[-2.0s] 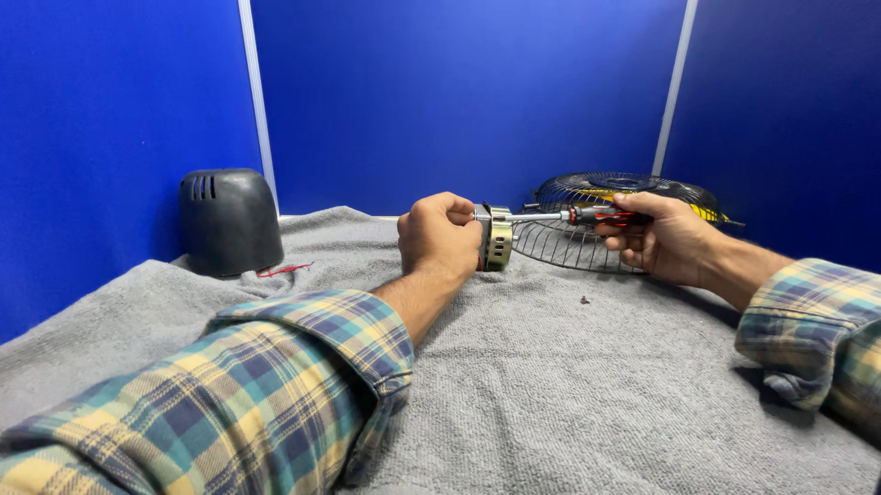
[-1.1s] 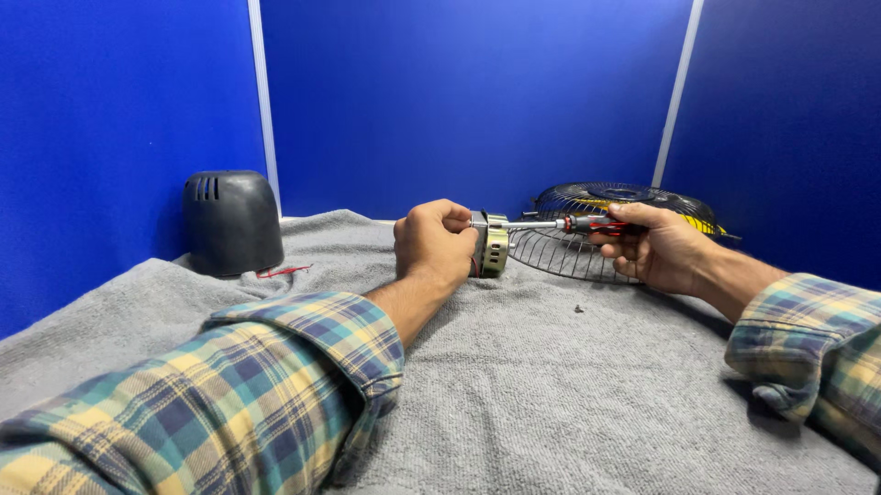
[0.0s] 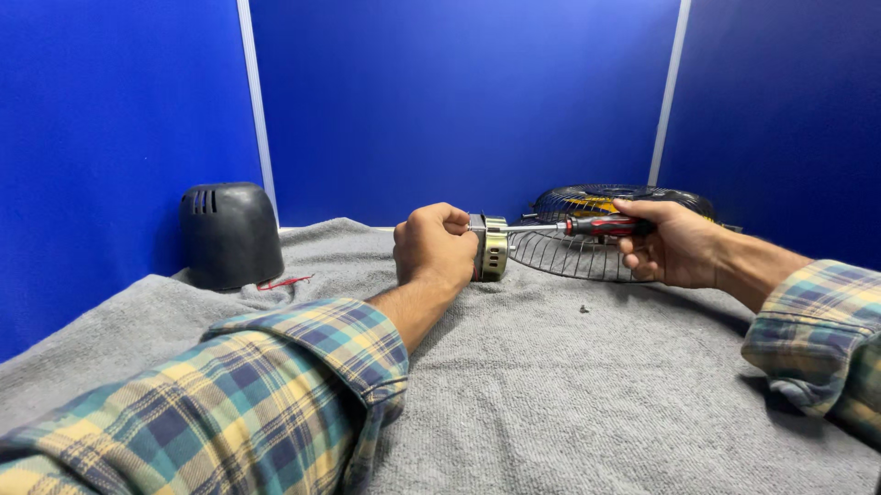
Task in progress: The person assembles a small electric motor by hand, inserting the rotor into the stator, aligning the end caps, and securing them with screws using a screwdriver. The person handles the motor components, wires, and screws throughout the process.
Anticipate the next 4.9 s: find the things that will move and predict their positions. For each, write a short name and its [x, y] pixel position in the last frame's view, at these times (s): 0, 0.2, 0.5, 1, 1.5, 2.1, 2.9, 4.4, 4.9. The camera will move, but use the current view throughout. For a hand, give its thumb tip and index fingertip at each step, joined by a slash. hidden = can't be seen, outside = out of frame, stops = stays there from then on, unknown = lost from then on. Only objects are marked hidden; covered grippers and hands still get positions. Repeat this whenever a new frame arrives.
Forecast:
left hand: [466, 232]/[466, 224] [465, 234]/[465, 226] [461, 235]/[460, 226] [460, 235]/[460, 227] [458, 237]/[461, 227] [460, 238]/[461, 222] [463, 236]/[461, 220] [497, 263]/[452, 229] [497, 261]/[454, 228]
right hand: [615, 203]/[602, 224] [631, 200]/[614, 211] [625, 212]/[612, 211] [621, 207]/[608, 200] [611, 205]/[593, 225] [624, 211]/[613, 209] [630, 202]/[635, 203] [616, 202]/[604, 213] [613, 196]/[604, 217]

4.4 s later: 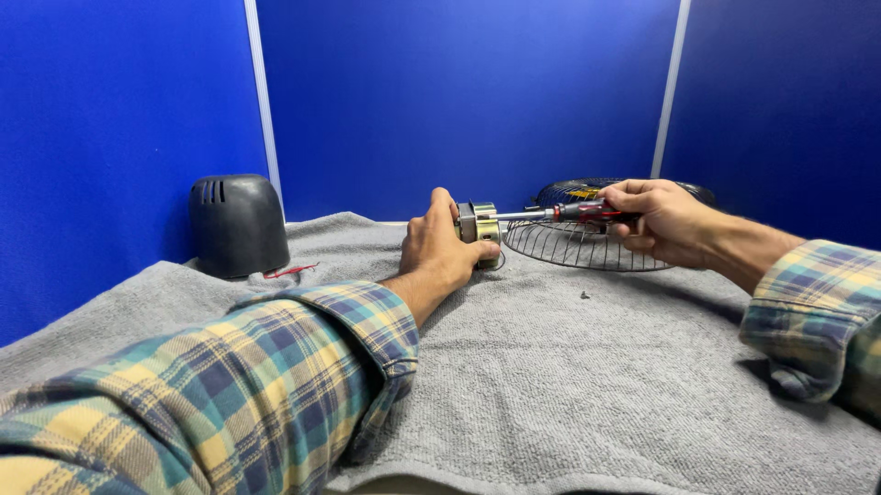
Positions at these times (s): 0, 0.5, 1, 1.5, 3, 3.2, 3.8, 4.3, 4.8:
right hand: [615, 190]/[603, 201] [611, 184]/[603, 205] [613, 188]/[598, 191] [603, 189]/[584, 209] [603, 183]/[591, 214] [610, 191]/[598, 188] [602, 189]/[595, 199] [599, 207]/[586, 197] [596, 196]/[592, 226]

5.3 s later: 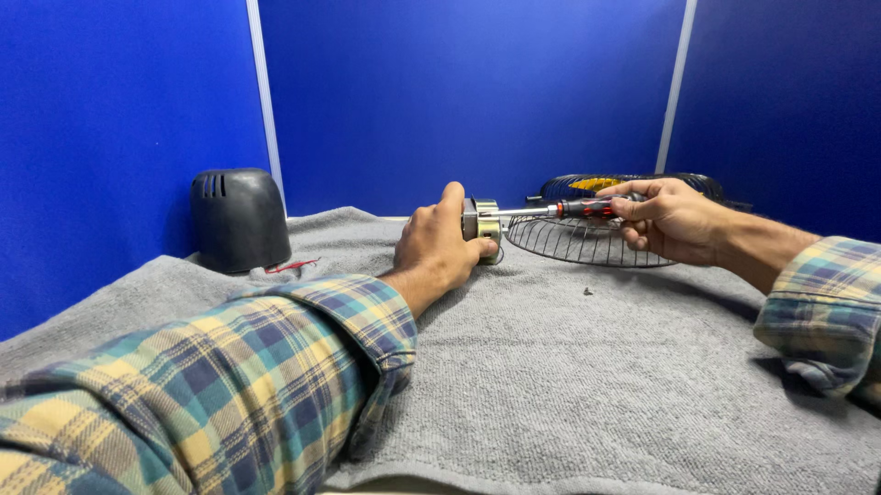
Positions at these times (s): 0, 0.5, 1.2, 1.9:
right hand: [614, 202]/[595, 202] [603, 202]/[593, 210] [577, 224]/[565, 206] [592, 216]/[594, 241]

